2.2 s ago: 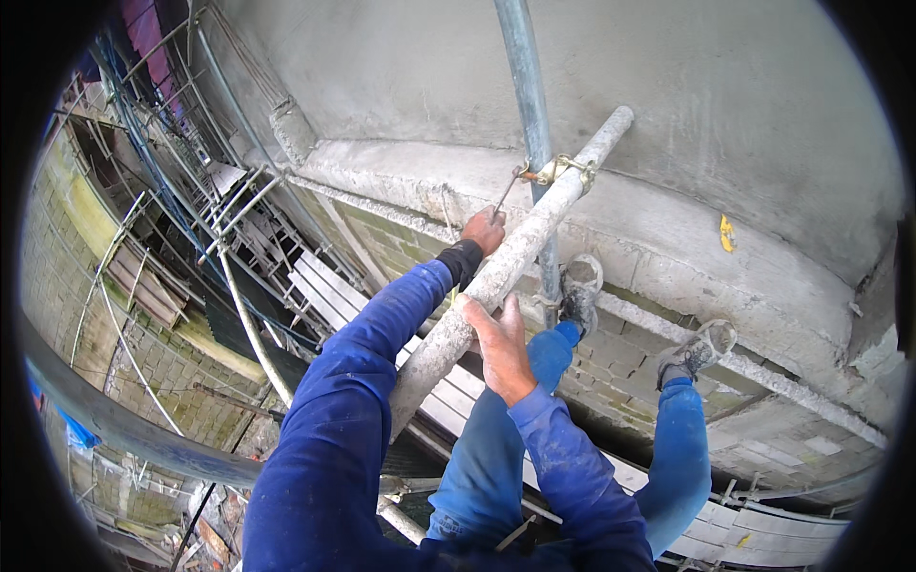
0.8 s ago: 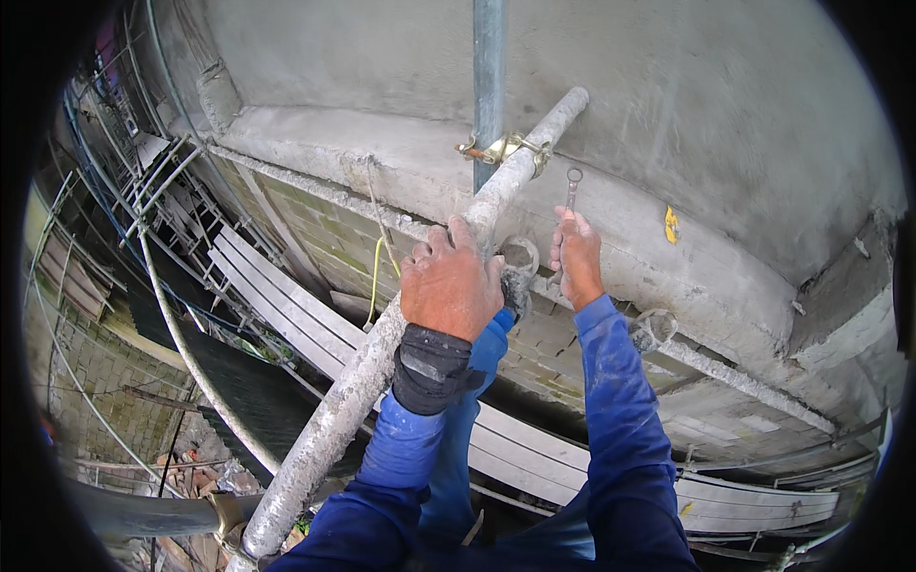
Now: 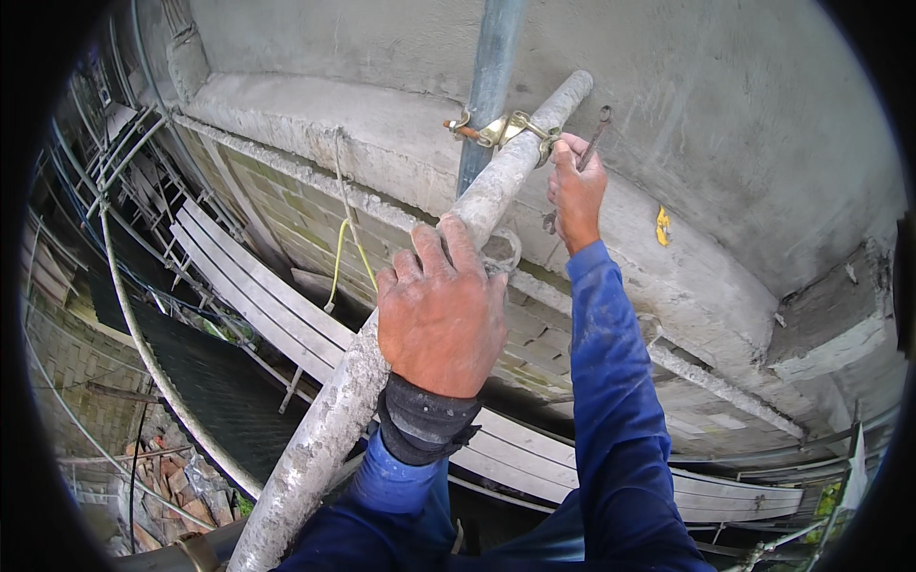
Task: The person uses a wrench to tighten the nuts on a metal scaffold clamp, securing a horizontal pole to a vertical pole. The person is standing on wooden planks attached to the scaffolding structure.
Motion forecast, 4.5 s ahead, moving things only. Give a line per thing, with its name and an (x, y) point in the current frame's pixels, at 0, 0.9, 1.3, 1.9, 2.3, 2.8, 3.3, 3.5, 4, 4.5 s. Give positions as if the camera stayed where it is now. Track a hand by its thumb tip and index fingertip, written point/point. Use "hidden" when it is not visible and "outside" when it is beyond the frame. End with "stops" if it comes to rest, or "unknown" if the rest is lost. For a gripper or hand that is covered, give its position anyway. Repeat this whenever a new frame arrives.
metal wrench: (585, 159) (567, 142) (579, 163) (585, 149) (567, 145) (569, 155) (574, 197) (572, 189) (571, 166) (569, 157)
left hand: (491, 284)/(446, 225) (479, 259)/(450, 215) (487, 248)/(453, 213) (490, 255)/(455, 216) (482, 257)/(452, 214) (469, 261)/(448, 217) (464, 270)/(444, 220) (461, 270)/(441, 218) (467, 278)/(440, 220) (464, 281)/(441, 220)
right hand: (563, 144)/(558, 144) (565, 141)/(567, 140) (573, 133)/(561, 138) (566, 140)/(567, 138) (566, 140)/(566, 136) (559, 155)/(562, 163) (571, 198)/(556, 196) (570, 187)/(554, 189) (567, 158)/(554, 169) (561, 151)/(554, 161)

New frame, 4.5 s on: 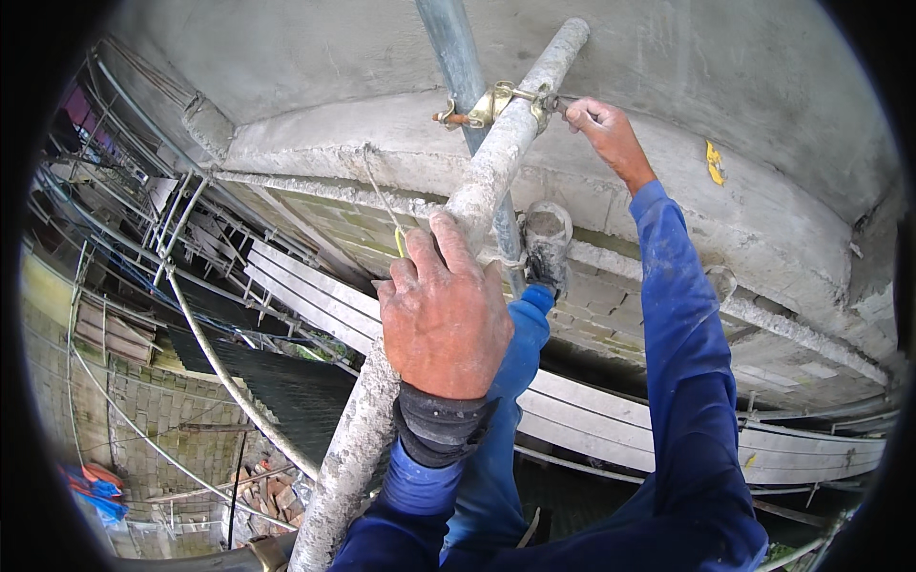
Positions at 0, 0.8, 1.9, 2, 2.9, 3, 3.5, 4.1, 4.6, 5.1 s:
metal wrench: (580, 112) (532, 116) (586, 108) (582, 102) (585, 129) (585, 130) (581, 102) (587, 141) (590, 114) (567, 130)
left hand: (477, 274)/(435, 220) (468, 257)/(435, 223) (485, 273)/(435, 219) (486, 273)/(436, 219) (484, 261)/(440, 217) (486, 261)/(440, 215) (484, 269)/(440, 218) (478, 258)/(435, 215) (485, 267)/(439, 219) (489, 264)/(442, 217)
right hand: (566, 108)/(566, 120) (532, 112)/(527, 113) (566, 110)/(568, 115) (563, 105)/(567, 109) (587, 130)/(579, 157) (586, 127)/(585, 151) (571, 102)/(574, 115) (595, 137)/(577, 172) (582, 111)/(589, 129) (565, 123)/(561, 147)

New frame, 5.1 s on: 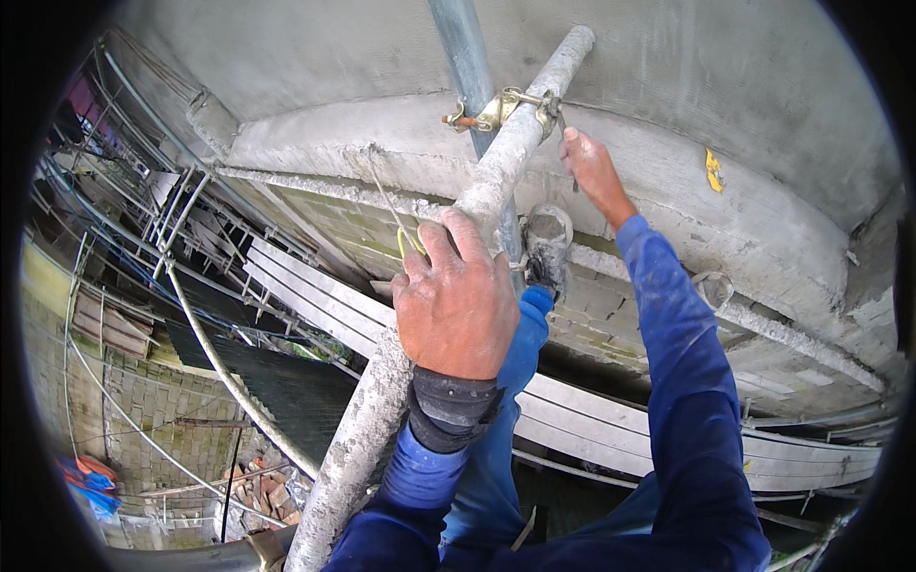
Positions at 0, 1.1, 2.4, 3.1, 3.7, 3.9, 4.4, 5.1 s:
metal wrench: (565, 136) (574, 112) (583, 128) (537, 143) (585, 132) (580, 132) (564, 126) (575, 146)
right hand: (563, 129)/(560, 152) (567, 110)/(571, 118) (579, 124)/(579, 138) (538, 153)/(519, 187) (589, 137)/(588, 167) (580, 133)/(589, 155) (565, 127)/(571, 134) (583, 153)/(576, 180)

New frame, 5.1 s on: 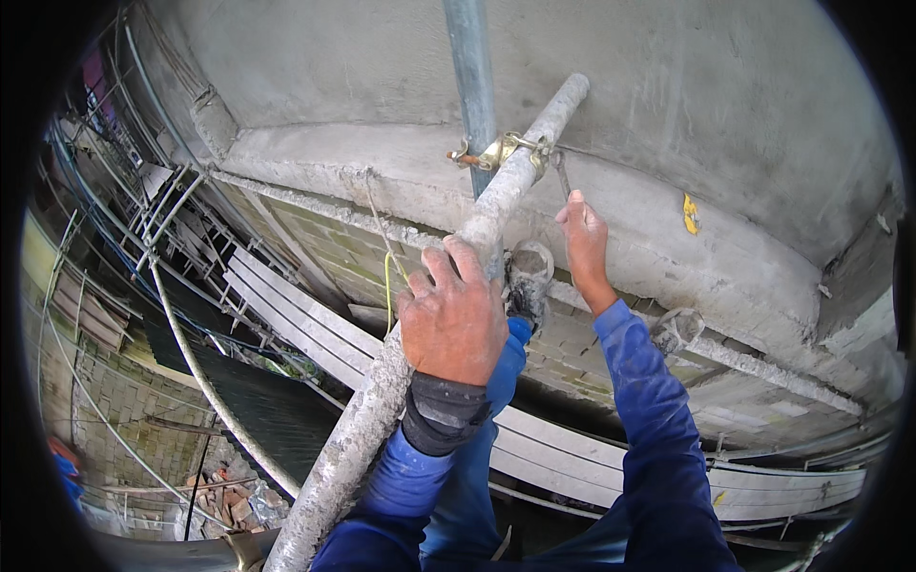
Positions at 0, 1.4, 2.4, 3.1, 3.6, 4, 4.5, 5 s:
metal wrench: (567, 189) (552, 166) (611, 279) outside (213, 546) (225, 551) stops
left hand: (487, 286)/(447, 242) (487, 291)/(445, 247) (503, 283)/(470, 248) outside (215, 558)/(215, 549) (226, 560)/(228, 557) (223, 564)/(221, 546) (223, 569)/(218, 550)
right hand: (574, 196)/(564, 220) (555, 168)/(552, 186) (604, 299)/(586, 285) outside/(354, 549) outside/(334, 567) outside/(331, 559) outside/(331, 562) outside/(332, 564)

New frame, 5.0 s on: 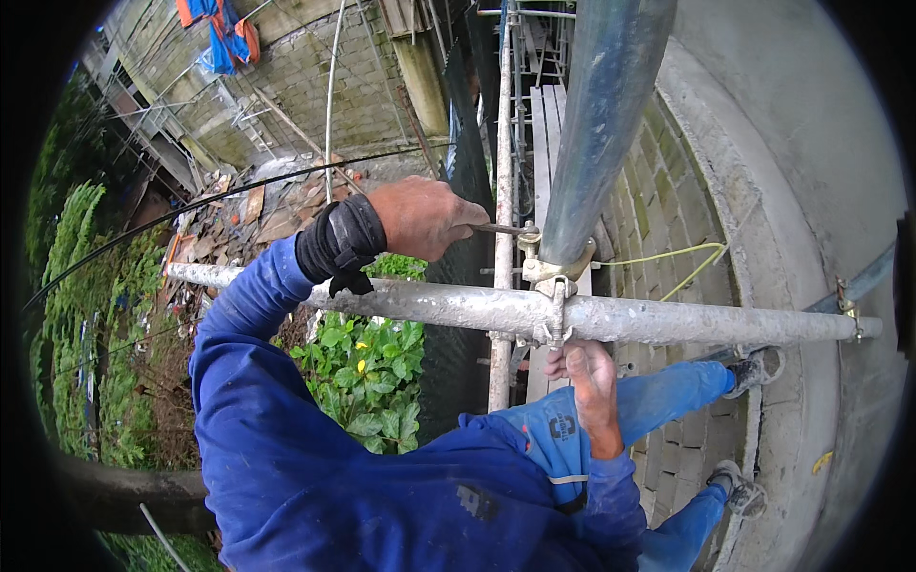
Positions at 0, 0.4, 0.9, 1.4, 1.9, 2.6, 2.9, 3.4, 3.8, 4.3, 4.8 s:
metal wrench: (487, 227) (481, 231) (466, 242) (472, 259) (456, 220) (426, 151) (559, 415) (582, 397) (549, 374) (556, 362) (542, 367)
left hand: (459, 236)/(479, 222) (461, 256)/(464, 246) (468, 265)/(467, 260) (489, 273)/(489, 270) (468, 287)/(483, 283) (452, 181)/(441, 207) (548, 428)/(555, 416) (494, 362)/(522, 305) (497, 334)/(516, 266) stops
right hand: (573, 353)/(558, 350) (585, 355)/(558, 336) (584, 338)/(567, 314) (572, 347)/(565, 321) (564, 356)/(571, 316) (556, 368)/(547, 341) (556, 421)/(550, 390) (548, 365)/(588, 355) (540, 351)/(570, 344) (536, 355)/(561, 352) (543, 349)/(568, 354)

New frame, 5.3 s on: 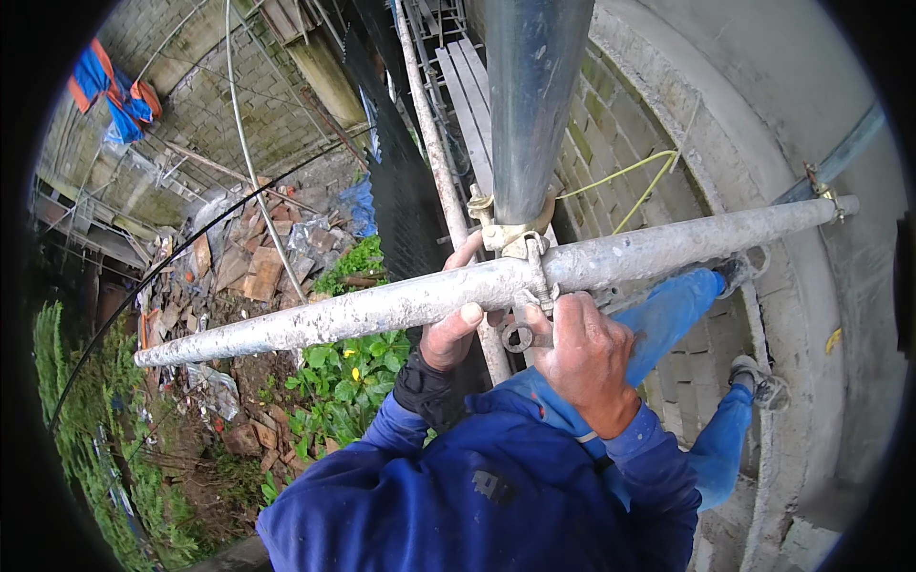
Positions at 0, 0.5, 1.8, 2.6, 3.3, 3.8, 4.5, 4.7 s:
metal wrench: (532, 339) (532, 337) (540, 336) (545, 343) (550, 327) (575, 398) (606, 324) (618, 310)
right hand: (530, 316)/(560, 324) (524, 314)/(561, 323) (523, 320)/(558, 320) (524, 324)/(561, 324) (530, 324)/(552, 317) (574, 406)/(553, 400) (611, 341)/(626, 320) (627, 317)/(642, 298)

